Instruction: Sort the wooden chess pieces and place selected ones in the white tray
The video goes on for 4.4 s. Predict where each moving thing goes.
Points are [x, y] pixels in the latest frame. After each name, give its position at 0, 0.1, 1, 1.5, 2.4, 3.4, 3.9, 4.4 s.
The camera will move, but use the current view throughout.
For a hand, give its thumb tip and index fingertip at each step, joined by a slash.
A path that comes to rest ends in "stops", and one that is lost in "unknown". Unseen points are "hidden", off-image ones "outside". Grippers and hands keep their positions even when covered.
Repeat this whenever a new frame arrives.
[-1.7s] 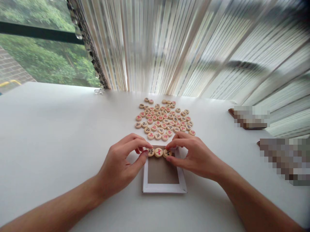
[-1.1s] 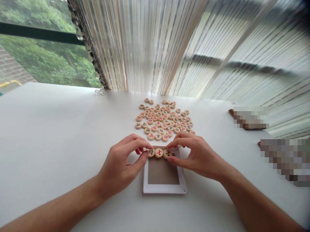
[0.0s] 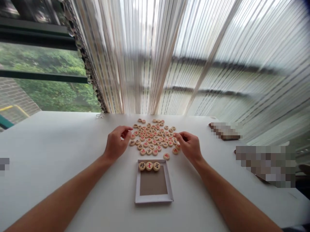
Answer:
left hand: [131, 131]/[132, 130] [131, 133]/[133, 134] [136, 140]/[136, 142] [136, 140]/[135, 142] [136, 140]/[136, 142] [136, 140]/[136, 141] [133, 136]/[133, 138] [129, 135]/[131, 135]

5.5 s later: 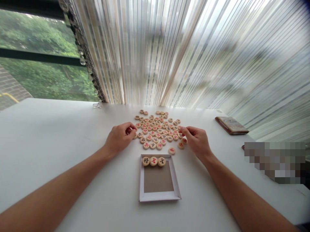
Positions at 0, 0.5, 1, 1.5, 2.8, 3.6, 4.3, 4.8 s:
round wooden chess piece with red 相: hidden hidden [156, 129] [160, 127] [149, 135] stops
left hand: [135, 131]/[135, 132] [135, 130]/[135, 131] [135, 130]/[135, 131] [136, 130]/[136, 131] [150, 137]/[150, 134] [151, 136]/[150, 134] [150, 138]/[150, 131] [151, 140]/[151, 132]

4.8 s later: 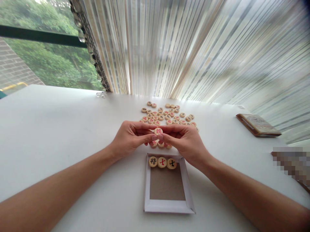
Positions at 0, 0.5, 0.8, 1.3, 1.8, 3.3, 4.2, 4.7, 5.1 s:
right hand: [156, 141]/[156, 129] [156, 140]/[159, 135] [158, 133]/[156, 133] [156, 140]/[156, 131] [155, 138]/[160, 139] [156, 137]/[155, 139] [157, 139]/[156, 128] [157, 138]/[159, 131] [159, 135]/[159, 126]

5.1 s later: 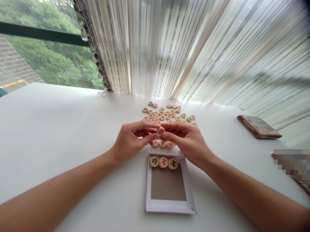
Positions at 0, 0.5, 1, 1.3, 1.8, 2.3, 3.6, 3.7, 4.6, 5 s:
round wooden chess piece with red 相: [161, 131] [161, 131] [161, 132] [162, 135] [162, 137] [162, 135] [161, 140] [163, 142] [185, 164] [183, 165]
left hand: [162, 137]/[161, 128] [162, 137]/[162, 127] [163, 140]/[163, 130] [164, 142]/[165, 131] [164, 144]/[167, 134] [163, 143]/[164, 132] [160, 142]/[161, 142] [160, 144]/[163, 145] [156, 139]/[162, 139] [155, 139]/[162, 138]
right hand: [161, 135]/[161, 126] [159, 142]/[160, 128] [162, 132]/[160, 140] [157, 139]/[158, 140] [160, 135]/[163, 143] [158, 143]/[159, 139] [159, 147]/[157, 143] [161, 150]/[159, 147] [185, 167]/[186, 164] [184, 166]/[184, 165]

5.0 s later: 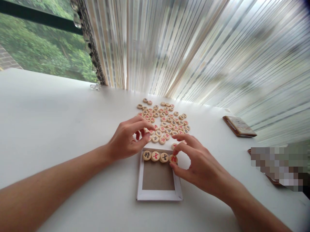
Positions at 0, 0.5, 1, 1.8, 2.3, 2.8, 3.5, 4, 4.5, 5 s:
round wooden chess piece with red 相: [172, 106] [172, 106] [172, 106] [172, 106] [172, 106] [170, 106] [173, 107] [162, 118] [158, 122] [158, 122]
left hand: [148, 134]/[155, 133] [148, 134]/[156, 133] [148, 134]/[156, 133] [144, 124]/[146, 128] [130, 101]/[131, 105] [124, 101]/[126, 103] [126, 102]/[128, 103] [149, 118]/[148, 119] [158, 124]/[157, 121] [159, 125]/[157, 123]
right hand: [175, 160]/[174, 158] [173, 159]/[172, 157] [173, 158]/[170, 158] [184, 137]/[183, 137] [180, 110]/[180, 110] [168, 103]/[170, 101] [170, 104]/[171, 103] [162, 120]/[162, 113] [157, 127]/[155, 121] [157, 127]/[157, 120]

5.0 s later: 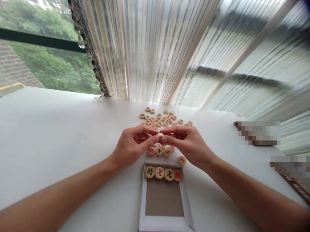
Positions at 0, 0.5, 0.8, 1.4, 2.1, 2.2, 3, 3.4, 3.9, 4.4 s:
left hand: [162, 139]/[160, 136] [164, 139]/[161, 136] [162, 139]/[160, 129] [164, 143]/[162, 133] [164, 140]/[162, 130] [163, 141]/[161, 128] [165, 146]/[164, 134] [164, 147]/[165, 136] [166, 145]/[164, 134] [161, 147]/[166, 136]
right hand: [160, 141]/[160, 133] [161, 139]/[159, 132] [161, 139]/[158, 128] [160, 142]/[160, 131] [161, 136]/[160, 130] [162, 136]/[160, 130] [157, 147]/[159, 136] [158, 141]/[161, 143] [158, 146]/[159, 139] [157, 145]/[161, 144]

